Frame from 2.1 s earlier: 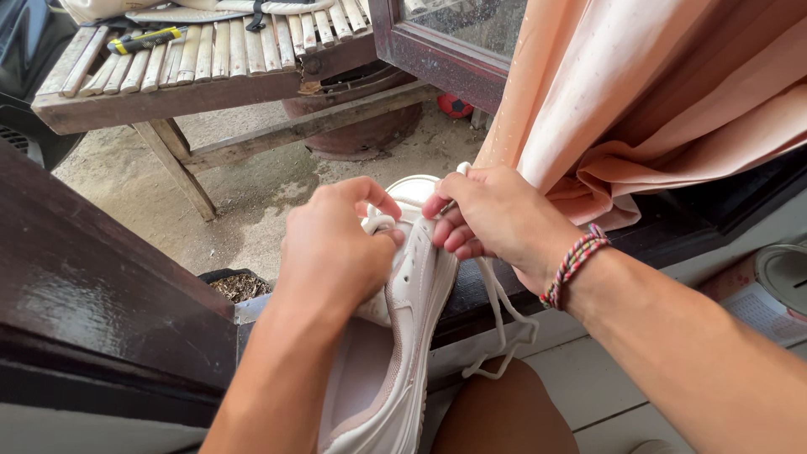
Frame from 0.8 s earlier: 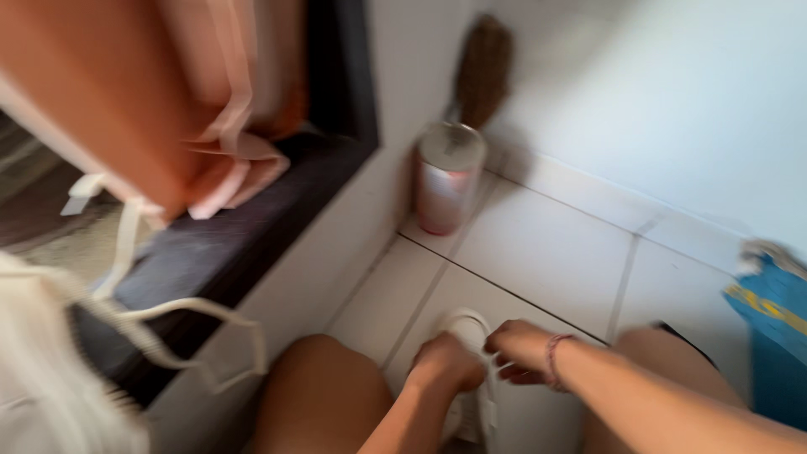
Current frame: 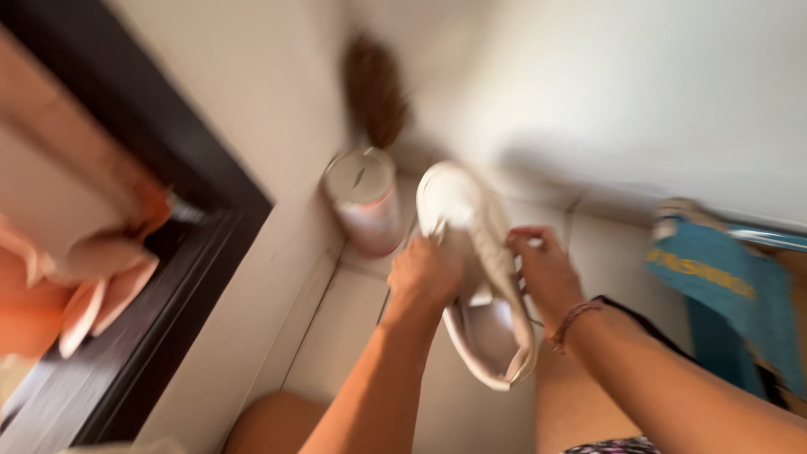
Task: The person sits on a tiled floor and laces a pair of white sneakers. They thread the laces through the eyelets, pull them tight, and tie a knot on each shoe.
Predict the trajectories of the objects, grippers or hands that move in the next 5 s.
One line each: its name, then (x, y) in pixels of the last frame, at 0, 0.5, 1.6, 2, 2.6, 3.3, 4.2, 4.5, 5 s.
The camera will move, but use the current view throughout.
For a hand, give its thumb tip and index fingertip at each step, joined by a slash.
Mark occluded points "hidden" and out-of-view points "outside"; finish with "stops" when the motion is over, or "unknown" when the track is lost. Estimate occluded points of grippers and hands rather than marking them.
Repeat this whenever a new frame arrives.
white sneaker: (477, 275) (686, 330) (338, 362) hidden hidden hidden hidden hidden hidden
white shoelace: (439, 231) hidden (149, 164) hidden hidden hidden hidden hidden hidden
left hand: (456, 246)/(430, 254) (656, 274)/(628, 273) (231, 343)/(262, 332) unknown
right hand: (512, 239)/(508, 238) (753, 344)/(735, 329) (191, 99)/(217, 181) unknown

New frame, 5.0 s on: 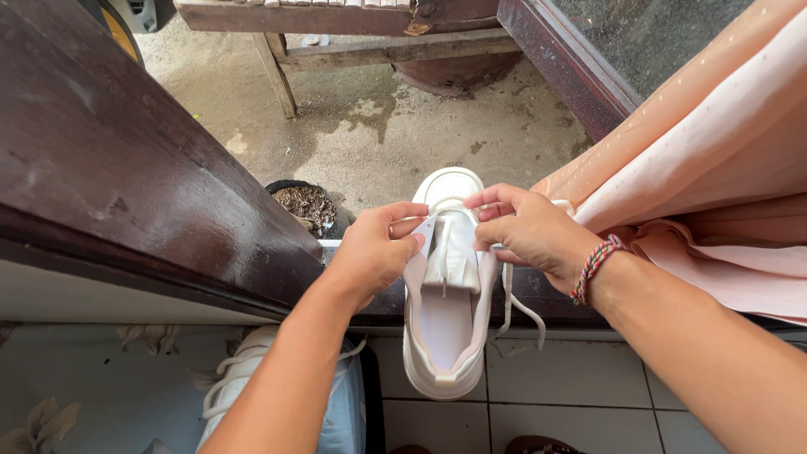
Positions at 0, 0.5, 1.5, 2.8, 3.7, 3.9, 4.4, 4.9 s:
white sneaker: (448, 284) (440, 291) (392, 301) (362, 323) stops
white shoelace: (511, 290) (443, 222) (441, 290) (384, 163) (376, 173) (445, 153) (416, 124) (402, 162)
left hand: (423, 239)/(429, 212) (427, 249)/(434, 206) (374, 257)/(393, 195) (300, 150)/(320, 171) (292, 139)/(320, 136) (442, 159)/(457, 189) (362, 147)/(393, 170) (397, 171)/(426, 181)
right hand: (479, 241)/(469, 213) (449, 239)/(467, 238) (436, 233)/(437, 254) (481, 135)/(472, 168) (470, 170)/(477, 199) (464, 108)/(445, 132) (529, 64)/(506, 64) (425, 191)/(428, 202)

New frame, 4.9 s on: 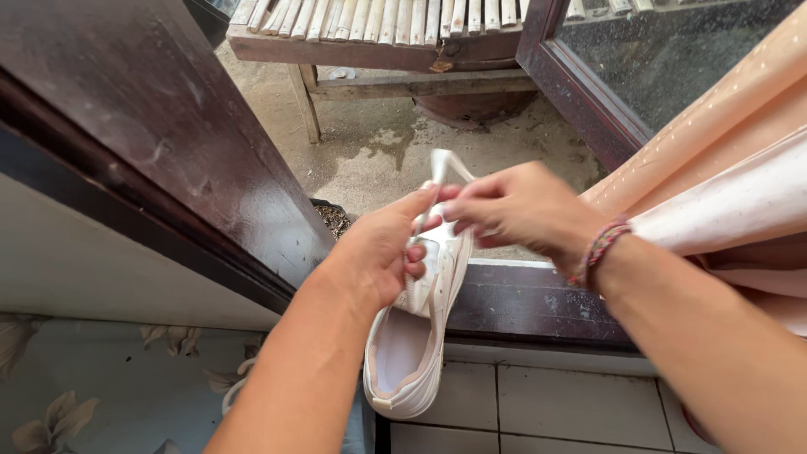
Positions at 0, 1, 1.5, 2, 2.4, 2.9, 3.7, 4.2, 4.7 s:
white sneaker: (416, 309) (427, 301) (430, 304) (423, 308) (438, 315) (429, 322) (438, 309) (438, 299) (438, 299)
white shoelace: (439, 177) (475, 217) (472, 232) (470, 231) (436, 259) (432, 250) (442, 251) (438, 233) (436, 233)
left hand: (430, 185)/(455, 196) (432, 256)/(439, 254) (445, 256)/(445, 251) (437, 268)/(426, 255) (436, 269)/(422, 252) (419, 276)/(417, 271) (438, 262)/(434, 266) (393, 226)/(397, 244) (424, 126)/(431, 154)
right hand: (454, 205)/(454, 216) (460, 243)/(465, 234) (460, 252)/(461, 243) (444, 249)/(464, 245) (449, 250)/(476, 216) (425, 264)/(448, 266) (457, 248)/(470, 257) (471, 248)/(482, 256) (465, 207)/(461, 205)

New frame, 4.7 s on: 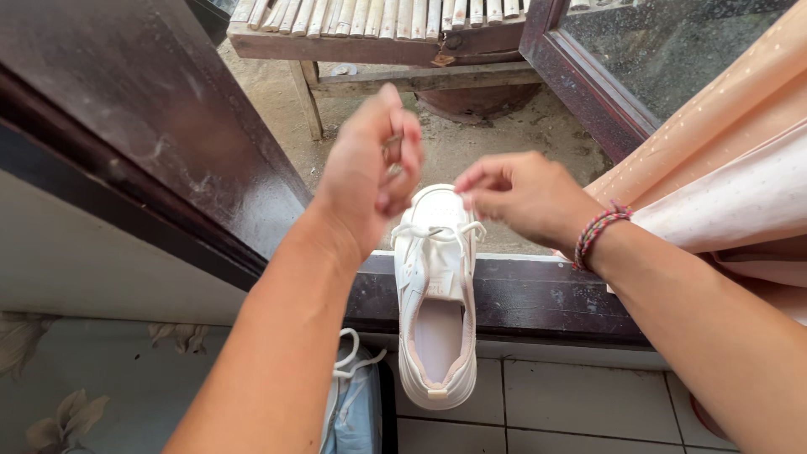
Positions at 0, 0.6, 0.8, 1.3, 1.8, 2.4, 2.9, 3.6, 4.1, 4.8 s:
white shoelace: (435, 231) (445, 244) (439, 242) (469, 153) (454, 136) (396, 193) (447, 191) (437, 143) (427, 139) (425, 194)
left hand: (420, 123)/(428, 151) (436, 257)/(435, 255) (432, 244)/(424, 263) (352, 55)/(427, 86) outside/(415, 2) (398, 191)/(412, 208) (431, 147)/(446, 164) (441, 150)/(456, 185) (433, 150)/(451, 181) (448, 245)/(416, 223)
right hand: (464, 204)/(461, 201) (451, 246)/(470, 248) (471, 228)/(480, 227) (443, 164)/(437, 190) (437, 136)/(430, 168) (489, 208)/(489, 234) (490, 128)/(478, 129) (433, 208)/(439, 223) (455, 211)/(448, 178) (424, 191)/(421, 210)

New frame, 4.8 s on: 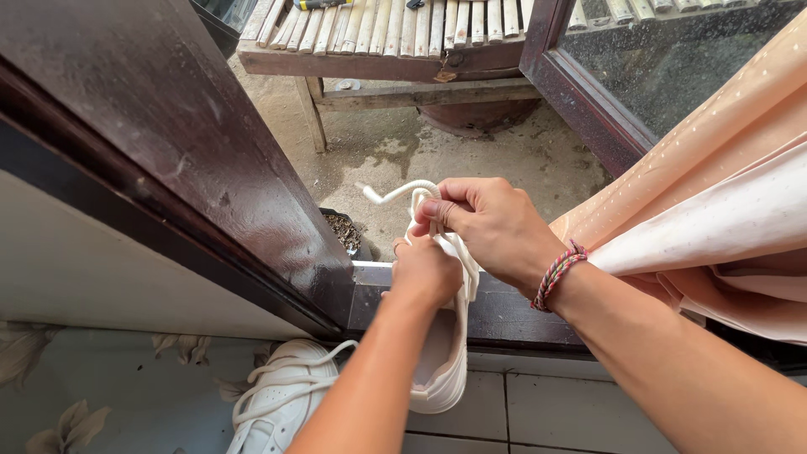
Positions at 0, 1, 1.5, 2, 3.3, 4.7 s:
white sneaker: (441, 305) (442, 297) (445, 303) (460, 298) (449, 297) (448, 291)
white shoelace: (429, 208) (471, 241) (448, 234) (426, 214) (426, 217) (436, 300)
left hand: (450, 258)/(418, 236) (426, 245)/(406, 217) (426, 241)/(406, 230) (417, 216)/(403, 228) (468, 255)/(400, 231) (449, 219)/(452, 237)
right hand: (428, 206)/(424, 224) (469, 210)/(472, 233) (446, 252)/(461, 248) (440, 236)/(467, 262) (447, 230)/(443, 247) (431, 325)/(453, 328)

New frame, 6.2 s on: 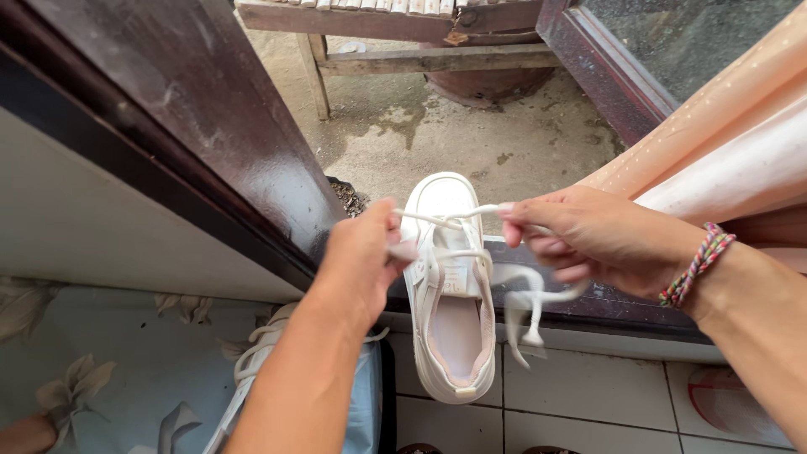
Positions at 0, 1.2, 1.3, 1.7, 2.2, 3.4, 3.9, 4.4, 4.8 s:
white sneaker: (450, 288) (450, 288) (450, 288) (450, 288) (450, 288) (451, 288) (446, 288) (449, 289) (435, 296)
white shoelace: (467, 221) (448, 239) (447, 236) (506, 285) (441, 157) (495, 179) (487, 184) (480, 213) (441, 233)
left hand: (388, 206)/(396, 225) (394, 240)/(392, 271) (395, 244)/(389, 267) (466, 198)/(483, 182) (396, 205)/(404, 189) (465, 246)/(459, 242) (468, 246)/(460, 241) (452, 241)/(453, 255) (405, 249)/(419, 256)
right hand: (504, 210)/(507, 247) (483, 243)/(483, 262) (488, 237)/(494, 262) (480, 178)/(482, 209) (564, 155)/(536, 163) (490, 219)/(493, 215) (479, 230)/(482, 225) (465, 231)/(478, 234) (445, 245)/(466, 194)

